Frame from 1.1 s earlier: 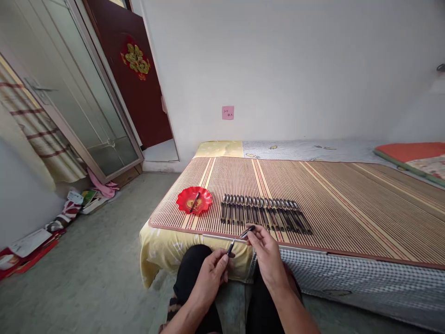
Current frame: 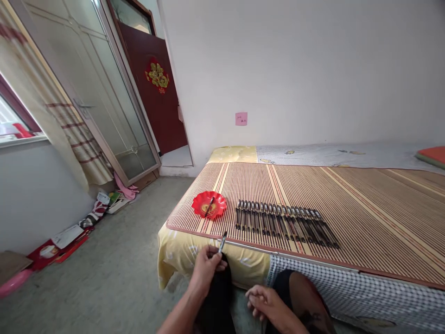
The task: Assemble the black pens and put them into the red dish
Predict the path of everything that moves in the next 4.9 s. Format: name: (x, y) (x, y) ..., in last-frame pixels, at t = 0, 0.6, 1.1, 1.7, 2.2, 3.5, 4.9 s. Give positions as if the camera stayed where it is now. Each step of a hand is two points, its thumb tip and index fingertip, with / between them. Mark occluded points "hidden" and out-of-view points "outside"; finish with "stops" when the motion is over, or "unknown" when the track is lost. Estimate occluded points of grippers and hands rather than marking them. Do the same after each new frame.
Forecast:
black pen: (221, 246) (208, 204) stops
black pen: hidden hidden hidden (237, 218) (237, 218) (234, 213) (228, 221)
left hand: (226, 247)/(218, 252) (212, 198)/(208, 198) unknown
right hand: (249, 291)/(245, 296) (244, 294)/(244, 297) (243, 296)/(244, 297) (244, 302)/(245, 302) stops

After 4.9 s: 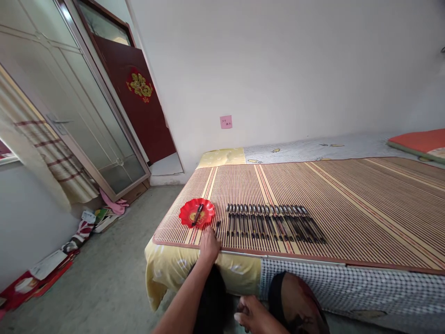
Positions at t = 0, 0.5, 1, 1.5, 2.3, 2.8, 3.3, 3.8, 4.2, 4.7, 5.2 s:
black pen: (217, 229) (217, 230) (226, 263) (225, 272) (230, 282) (231, 281) (236, 287) (241, 290) (241, 288) (243, 283) (243, 278)
pen refill with tip: hidden hidden (232, 244) (250, 254) (257, 244) (239, 249) hidden hidden hidden hidden hidden
left hand: (214, 239)/(215, 234) (218, 238)/(216, 235) (231, 273)/(230, 268) (226, 280)/(230, 278) (227, 290)/(233, 285) (229, 290)/(235, 286) (237, 297)/(239, 292) (241, 300)/(243, 294) (241, 297)/(243, 293) (242, 292)/(244, 291) (242, 290)/(245, 287)
right hand: (236, 317)/(237, 315) (231, 307)/(236, 311) (227, 258)/(229, 261) (242, 262)/(243, 266) (251, 252)/(247, 249) (242, 258)/(237, 252) (246, 256)/(235, 247) (247, 259)/(246, 260) (246, 255)/(244, 255) (247, 251)/(242, 249) (248, 247)/(240, 246)

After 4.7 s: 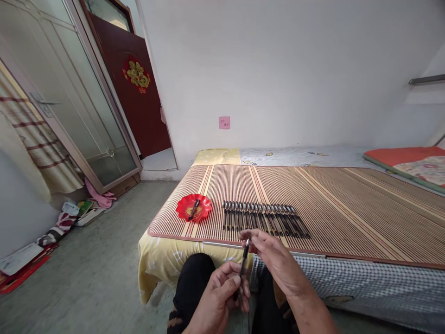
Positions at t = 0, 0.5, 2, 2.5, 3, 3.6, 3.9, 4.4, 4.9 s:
black pen: (243, 265) (243, 262) (218, 195) (217, 196) (219, 235) (224, 263) (228, 267) (229, 268) (209, 252)
black pen cap: hidden (224, 204) (224, 204) (224, 204) (232, 242) (249, 243) (245, 239) (236, 252) hidden
left hand: (242, 274)/(242, 274) (242, 272)/(243, 271) (224, 198)/(220, 199) (224, 199)/(220, 200) (234, 245)/(225, 245) (226, 266)/(235, 273) (228, 273)/(239, 280) (229, 270)/(230, 276) (213, 258)/(209, 267)
right hand: (249, 238)/(242, 237) (248, 234)/(240, 235) (233, 292)/(235, 296) (237, 284)/(235, 290) (240, 258)/(235, 266) (245, 246)/(243, 238) (245, 238)/(244, 228) (234, 250)/(230, 245) (242, 276)/(240, 281)

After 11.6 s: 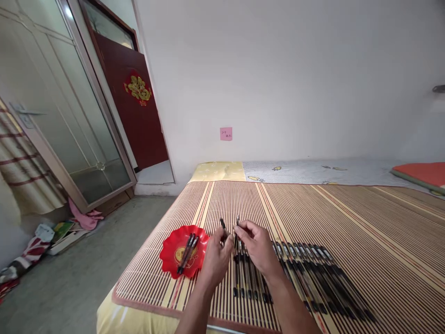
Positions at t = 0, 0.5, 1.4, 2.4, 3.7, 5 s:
black pen: (225, 232) (223, 231) (240, 244) (243, 246) (252, 248) (253, 249)
pen refill with tip: (236, 228) (237, 224) (259, 234) (275, 223) (258, 230) hidden
left hand: (233, 236)/(232, 243) (236, 235)/(235, 240) (240, 237)/(251, 247) (246, 244)/(249, 243) (253, 246)/(257, 252) (255, 248)/(259, 253)
right hand: (232, 227)/(234, 234) (235, 221)/(237, 225) (269, 216)/(266, 217) (291, 212)/(289, 212) (259, 225)/(248, 223) (261, 224)/(252, 225)

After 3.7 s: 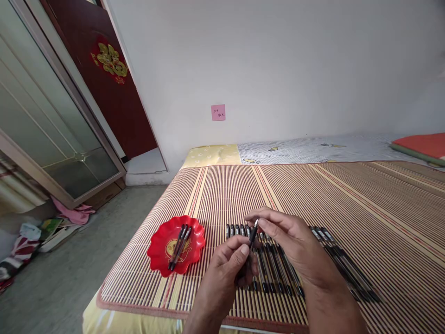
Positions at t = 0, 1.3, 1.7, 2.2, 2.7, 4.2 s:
black pen: (249, 246) (250, 247) (249, 247) (251, 248) (215, 227) (205, 227)
black pen cap: (228, 231) (228, 231) (228, 231) (228, 231) (228, 231) (221, 223)
left hand: (250, 243)/(255, 248) (253, 246)/(257, 249) (253, 245)/(255, 247) (254, 246)/(256, 247) (219, 229)/(220, 228) (206, 228)/(209, 226)
right hand: (257, 218)/(244, 215) (260, 216)/(249, 217) (259, 215)/(248, 218) (253, 222)/(253, 229) (250, 214)/(240, 208) (229, 227)/(225, 221)

